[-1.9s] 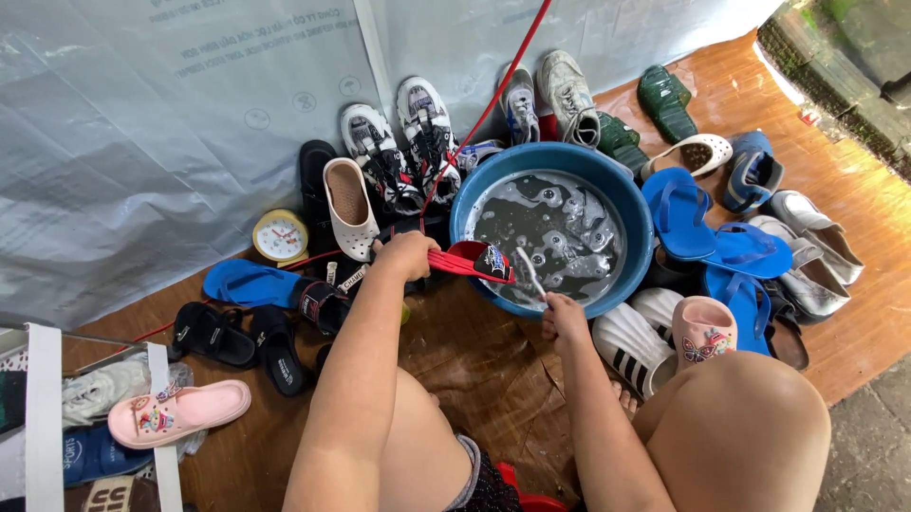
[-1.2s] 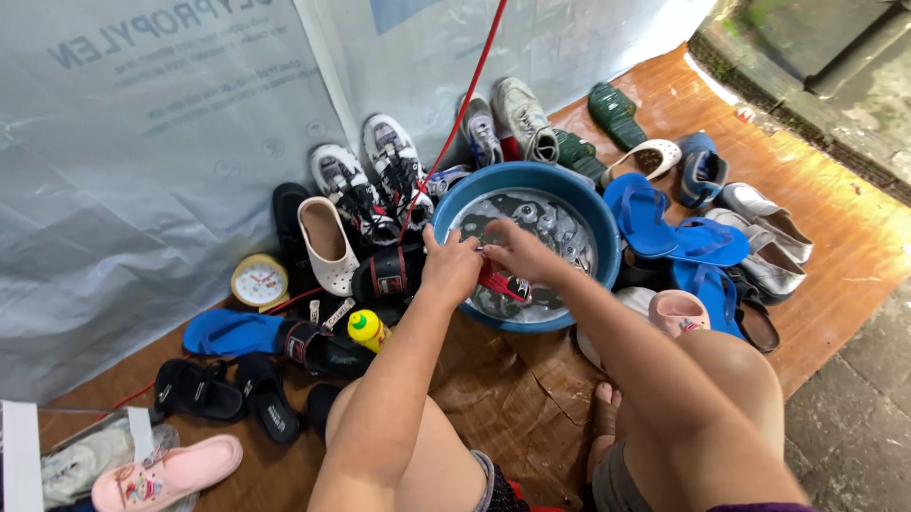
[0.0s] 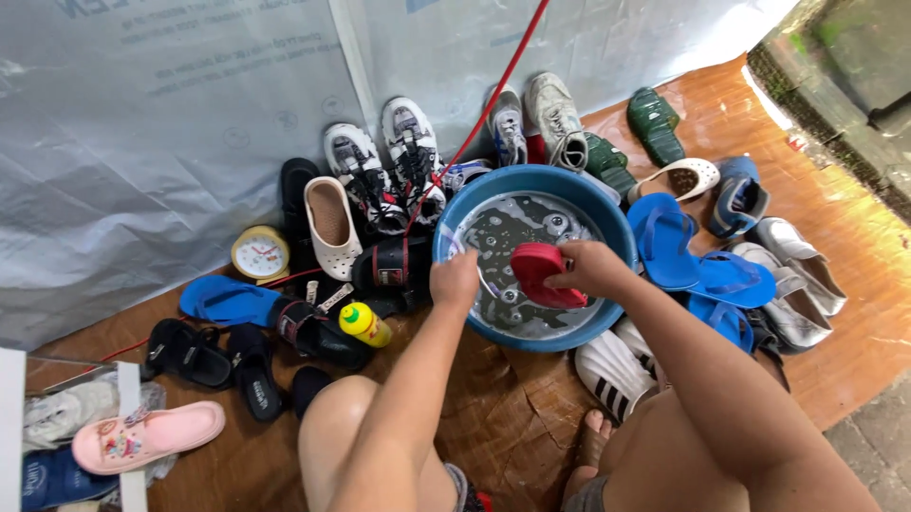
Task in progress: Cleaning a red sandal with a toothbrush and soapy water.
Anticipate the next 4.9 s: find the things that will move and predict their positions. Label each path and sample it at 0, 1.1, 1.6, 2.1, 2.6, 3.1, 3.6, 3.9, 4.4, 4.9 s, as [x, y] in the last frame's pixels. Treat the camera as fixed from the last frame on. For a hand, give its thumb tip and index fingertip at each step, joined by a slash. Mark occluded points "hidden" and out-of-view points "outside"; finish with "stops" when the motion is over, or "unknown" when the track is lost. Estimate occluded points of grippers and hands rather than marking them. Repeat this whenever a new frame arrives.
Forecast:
red sandal: [545, 274] [552, 277] [555, 274] [553, 275] [546, 256] [544, 256] [552, 249] stops
white and purple toothbrush: [467, 256] [455, 304] [495, 254] [531, 265] [515, 254] [528, 263] [522, 256] [518, 252] [518, 253] [531, 262]
left hand: [469, 264]/[473, 264] [488, 298]/[480, 287] [472, 274]/[471, 279] [505, 289]/[506, 283] [500, 283]/[502, 279] [504, 288]/[509, 283] [499, 283]/[503, 275] [498, 283]/[504, 276] [500, 285]/[505, 279] [509, 293]/[511, 287]
right hand: [546, 282]/[555, 265] [559, 286]/[560, 265] [553, 279]/[561, 263] [548, 279]/[559, 265] [554, 276]/[558, 260] [552, 276]/[557, 258] [561, 271]/[559, 248] [564, 272]/[560, 243] [564, 271]/[560, 244] [561, 274]/[556, 248]

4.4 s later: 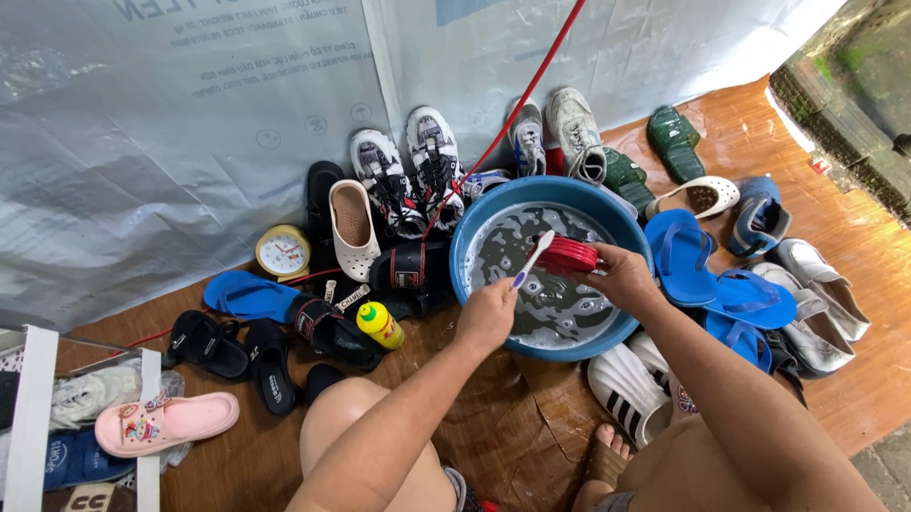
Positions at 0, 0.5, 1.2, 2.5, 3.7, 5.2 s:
white and purple toothbrush: [532, 260] [545, 269] [551, 273] [511, 286] [554, 272] [519, 261]
left hand: [513, 291]/[518, 286] [522, 299]/[524, 294] [529, 302]/[529, 300] [492, 302]/[488, 307] [522, 297]/[524, 289] [500, 288]/[501, 285]

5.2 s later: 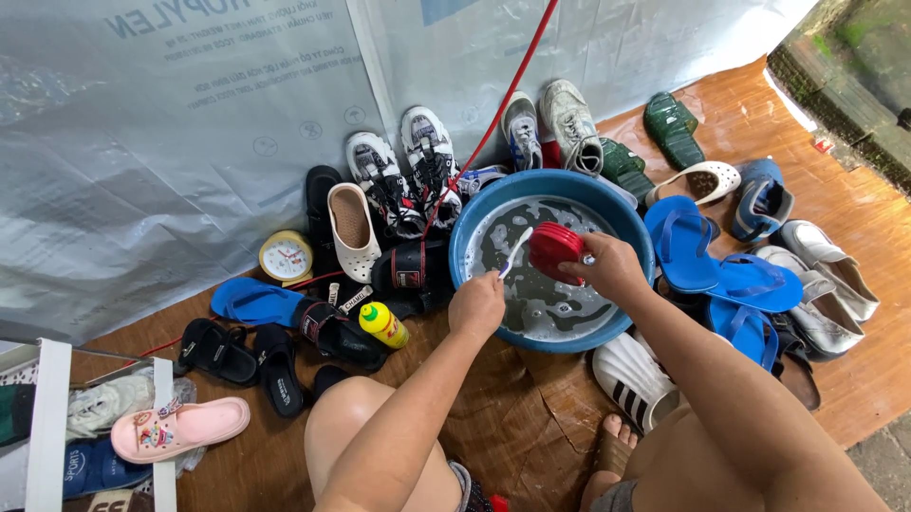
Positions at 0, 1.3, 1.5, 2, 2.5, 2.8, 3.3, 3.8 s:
white and purple toothbrush: [514, 253] [528, 252] [545, 250] [545, 246] [530, 249] [521, 248] [512, 248] [505, 247]
left hand: [496, 281]/[497, 278] [511, 285]/[511, 268] [520, 283]/[519, 264] [519, 280]/[518, 258] [503, 280]/[505, 265] [501, 279]/[500, 264] [490, 305]/[490, 313] [483, 268]/[483, 278]
right hand: [567, 267]/[569, 245] [565, 248]/[578, 236] [565, 248]/[577, 237] [566, 264]/[573, 249] [571, 269]/[571, 248] [570, 270]/[571, 248] [572, 270]/[577, 251] [579, 264]/[583, 246]

